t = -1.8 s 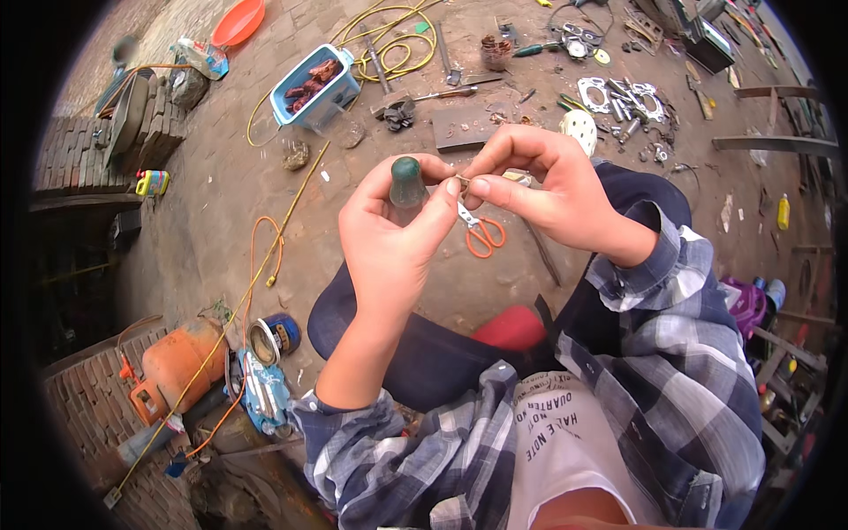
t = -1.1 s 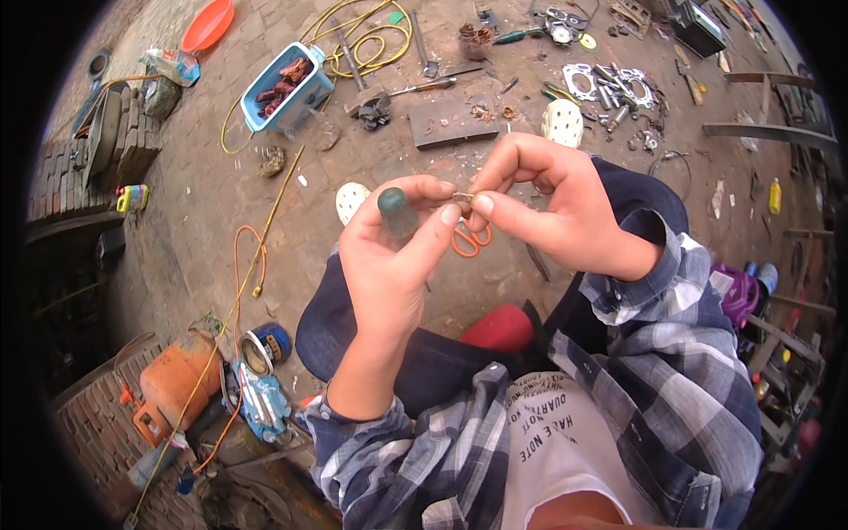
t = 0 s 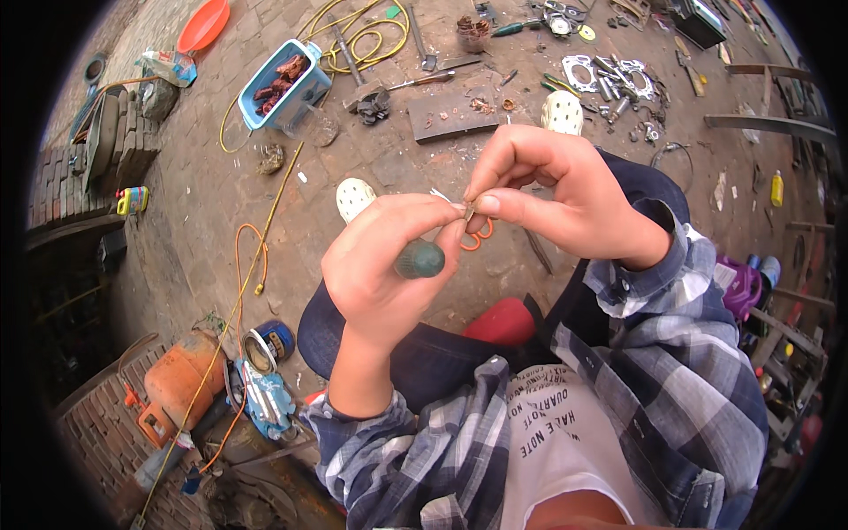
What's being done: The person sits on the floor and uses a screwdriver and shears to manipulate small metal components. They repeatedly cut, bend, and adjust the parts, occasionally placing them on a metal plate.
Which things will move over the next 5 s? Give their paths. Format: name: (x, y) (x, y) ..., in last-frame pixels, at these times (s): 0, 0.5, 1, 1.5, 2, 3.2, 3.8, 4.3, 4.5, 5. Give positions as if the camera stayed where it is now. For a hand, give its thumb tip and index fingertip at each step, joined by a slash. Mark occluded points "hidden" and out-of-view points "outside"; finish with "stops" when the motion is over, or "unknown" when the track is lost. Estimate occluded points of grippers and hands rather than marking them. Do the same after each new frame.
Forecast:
green-handled screwdriver: (417, 260) (421, 271) (409, 264) (411, 269) (400, 248) (382, 230) (379, 218) (379, 221) (379, 233) (406, 265)
small brass metal component: (469, 211) (473, 238) (481, 224) (469, 225) (465, 213) (450, 198) stops
left hand: (448, 221)/(450, 208) (461, 248)/(451, 241) (459, 241)/(458, 216) (456, 237)/(449, 218) (455, 223)/(453, 204) (438, 208)/(442, 189) (433, 201)/(444, 186) (433, 207)/(435, 185) (442, 207)/(429, 189) (451, 212)/(436, 201)
right hand: (485, 203)/(478, 198) (485, 236)/(487, 224) (488, 227)/(491, 212) (478, 238)/(480, 212) (474, 223)/(489, 208) (467, 209)/(471, 194) (464, 203)/(464, 195) (464, 199)/(460, 197) (463, 200)/(455, 190) (463, 196)/(445, 188)

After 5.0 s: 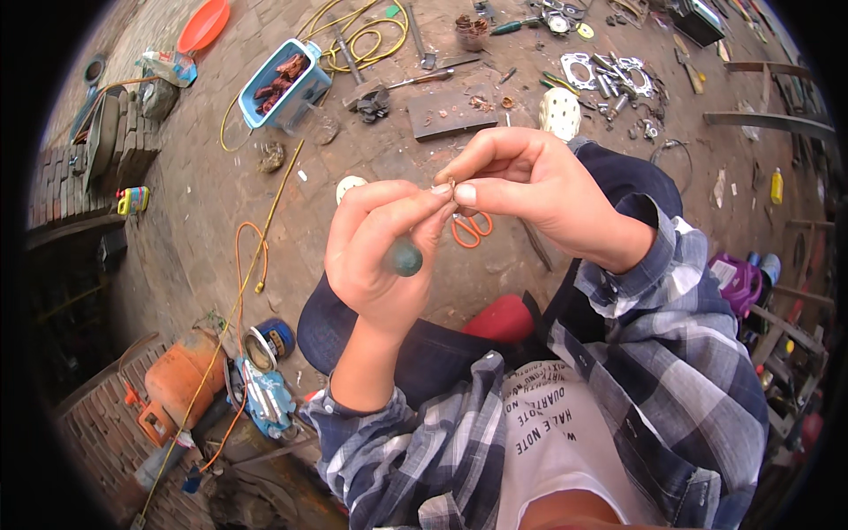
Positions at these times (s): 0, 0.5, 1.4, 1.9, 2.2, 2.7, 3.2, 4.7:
green-handled screwdriver: (404, 257) (369, 237) (364, 219) (365, 214) (370, 214) (375, 215) (360, 224) (352, 223)
small brass metal component: (452, 187) (428, 177) (429, 177) (435, 197) (440, 207) (447, 202) (433, 205) (412, 185)
left hand: (449, 204)/(434, 193) (423, 188)/(412, 187) (419, 189)/(410, 178) (419, 195)/(420, 186) (430, 206)/(427, 196) (441, 205)/(430, 189) (426, 205)/(412, 192) (399, 193)/(393, 180)
right hand: (460, 188)/(443, 180) (451, 198)/(429, 181) (446, 174)/(428, 176) (452, 196)/(444, 193) (455, 210)/(449, 202) (456, 211)/(455, 201) (453, 216)/(442, 206) (436, 182)/(434, 173)

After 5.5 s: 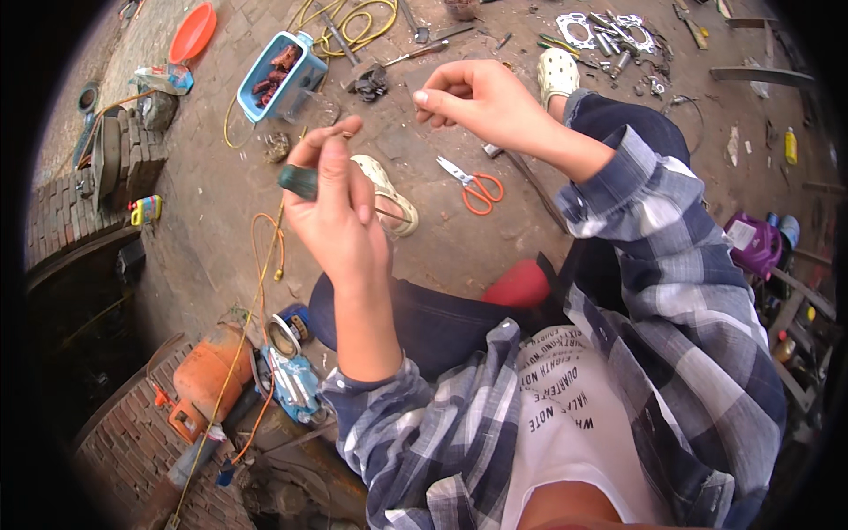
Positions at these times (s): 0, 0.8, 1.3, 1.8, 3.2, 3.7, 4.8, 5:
green-handled screwdriver: (310, 185) (280, 216) (281, 197) (337, 179) (287, 219) (280, 224) (285, 227) (288, 226)
orange-handled shears: (469, 182) (479, 189) (432, 148) (436, 50) (407, 161) (397, 168) (376, 162) (372, 163)
small brass metal component: (346, 135) (299, 179) (296, 153) (370, 128) hidden (344, 182) (335, 165) (334, 165)
left hand: (330, 142)/(335, 128) (290, 187)/(289, 175) (288, 166)/(308, 158) (360, 140)/(369, 134) (333, 190)/(311, 171) (314, 196)/(293, 179) (294, 182)/(292, 168) (296, 179)/(293, 166)
right hand: (418, 101)/(421, 106) (492, 211)/(490, 181) (441, 179)/(440, 167) (399, 138)/(413, 92) (418, 225)/(412, 126) (414, 226)/(410, 124) (392, 207)/(401, 128) (386, 198)/(406, 141)

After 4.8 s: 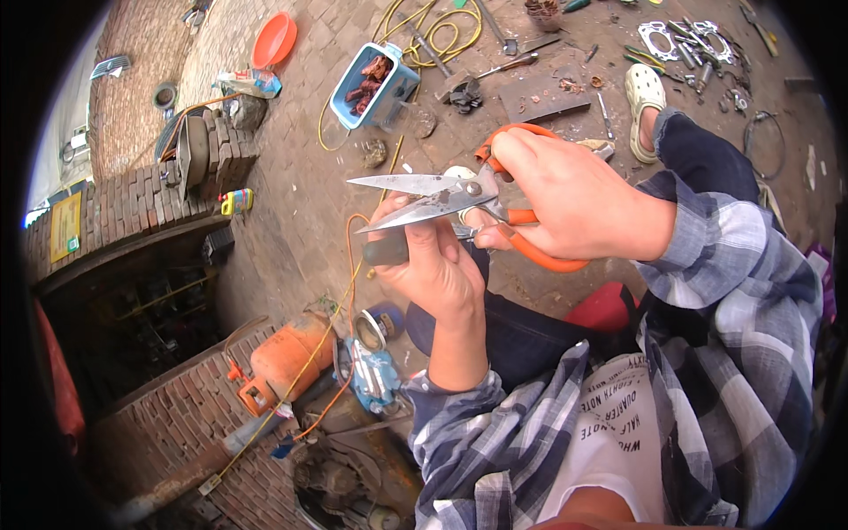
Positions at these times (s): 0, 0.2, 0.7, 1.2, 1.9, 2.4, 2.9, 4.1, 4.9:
green-handled screwdriver: (394, 250) (395, 248) (389, 242) (399, 234) (399, 232) (397, 225) (395, 225) (390, 221) (420, 208)
orange-handled shears: (477, 191) (474, 191) (465, 183) (467, 182) (465, 181) (467, 175) (467, 176) (464, 177) (524, 80)
small brass metal component: (441, 197) (439, 195) (429, 190) (433, 184) (433, 184) (436, 181) (437, 181) (419, 182) (466, 170)
left hand: (403, 212)/(399, 196) (404, 207)/(400, 194) (403, 203)/(397, 195) (415, 193)/(403, 185) (423, 191)/(398, 181) (425, 189)/(402, 180) (421, 188)/(404, 175) (418, 189)/(405, 173) (458, 185)/(449, 167)
right hand: (492, 237)/(501, 162) (487, 227)/(506, 173) (480, 211)/(500, 160) (477, 220)/(500, 163) (485, 211)/(497, 163) (475, 207)/(498, 149) (478, 206)/(500, 159) (472, 212)/(492, 173) (484, 170)/(480, 141)

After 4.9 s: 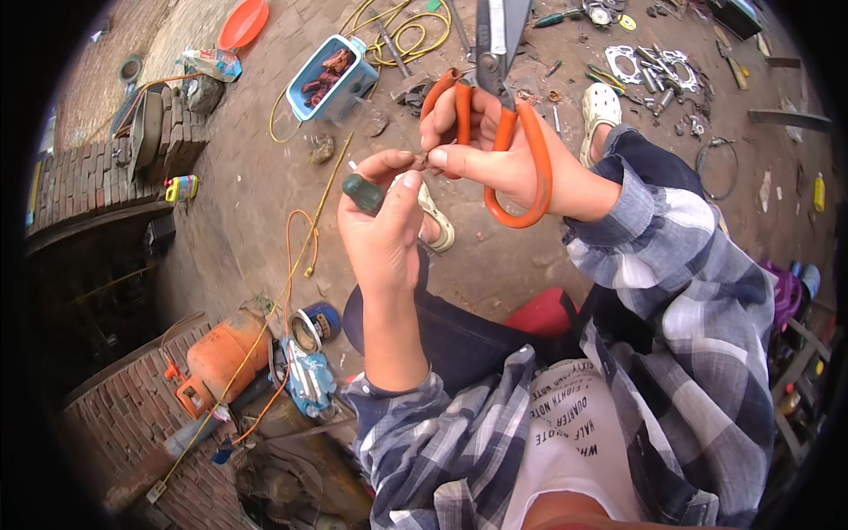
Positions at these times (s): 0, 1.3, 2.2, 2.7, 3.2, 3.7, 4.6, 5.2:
green-handled screwdriver: (368, 197) (347, 251) (339, 241) (337, 230) (343, 233) (352, 231) (334, 235) (329, 224)
orange-handled shears: (492, 77) (415, 189) (412, 183) (410, 176) (411, 172) (412, 171) (408, 180) (406, 174)
small brass metal component: (420, 162) (368, 179) (378, 182) (370, 180) (373, 176) (378, 174) (371, 178) (368, 174)
left hand: (411, 176)/(403, 158) (350, 197)/(337, 187) (355, 193)/(353, 186) (362, 189)/(344, 174) (360, 188)/(342, 176) (368, 189)/(346, 173) (352, 190)/(330, 173) (344, 182)/(338, 178)
right hand: (440, 161)/(439, 133) (413, 253)/(433, 183) (412, 245)/(431, 181) (422, 219)/(437, 151) (417, 221)/(432, 145) (419, 218)/(437, 148) (414, 229)/(446, 176) (409, 215)/(438, 149)

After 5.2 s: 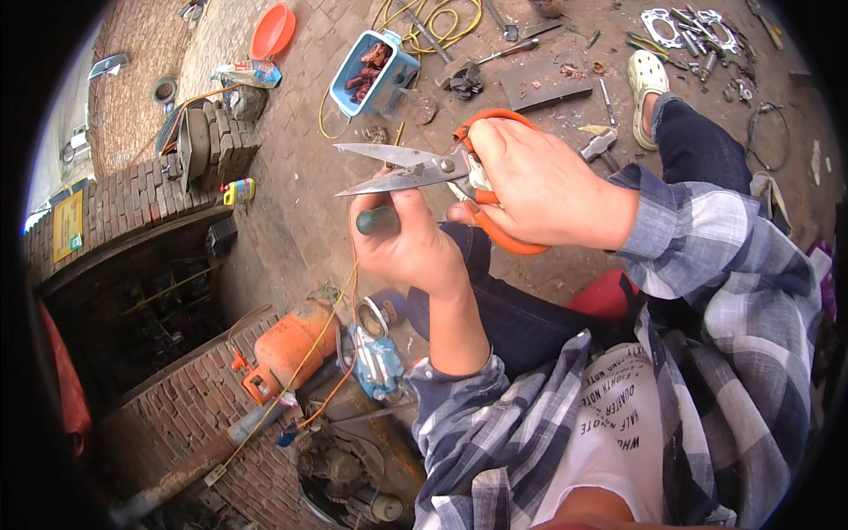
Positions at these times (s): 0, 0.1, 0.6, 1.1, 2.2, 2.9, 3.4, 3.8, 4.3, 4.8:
green-handled screwdriver: (380, 221) (384, 221) (388, 211) (390, 211) (395, 215) (388, 216) (387, 215) (383, 214) (375, 209) (418, 213)
orange-handled shears: (450, 167) (449, 164) (448, 159) (448, 163) (447, 167) (447, 168) (444, 163) (445, 170) (453, 140) (488, 67)
small brass metal component: (413, 170) (411, 166) (411, 164) (411, 164) (412, 168) (410, 168) (408, 167) (408, 170) (398, 159) (455, 165)
left hand: (390, 181)/(384, 176) (395, 179)/(385, 175) (396, 174)/(393, 175) (397, 173)/(381, 174) (401, 176)/(395, 182) (395, 178)/(383, 182) (396, 174)/(386, 180) (392, 178)/(383, 180) (396, 166)/(388, 162) (452, 175)/(440, 166)
right hand: (457, 207)/(479, 139) (460, 206)/(479, 138) (458, 201)/(482, 134) (457, 208)/(485, 151) (458, 211)/(488, 159) (461, 215)/(492, 162) (454, 207)/(482, 146) (455, 216)/(489, 163) (445, 196)/(476, 169) (468, 158)/(469, 143)

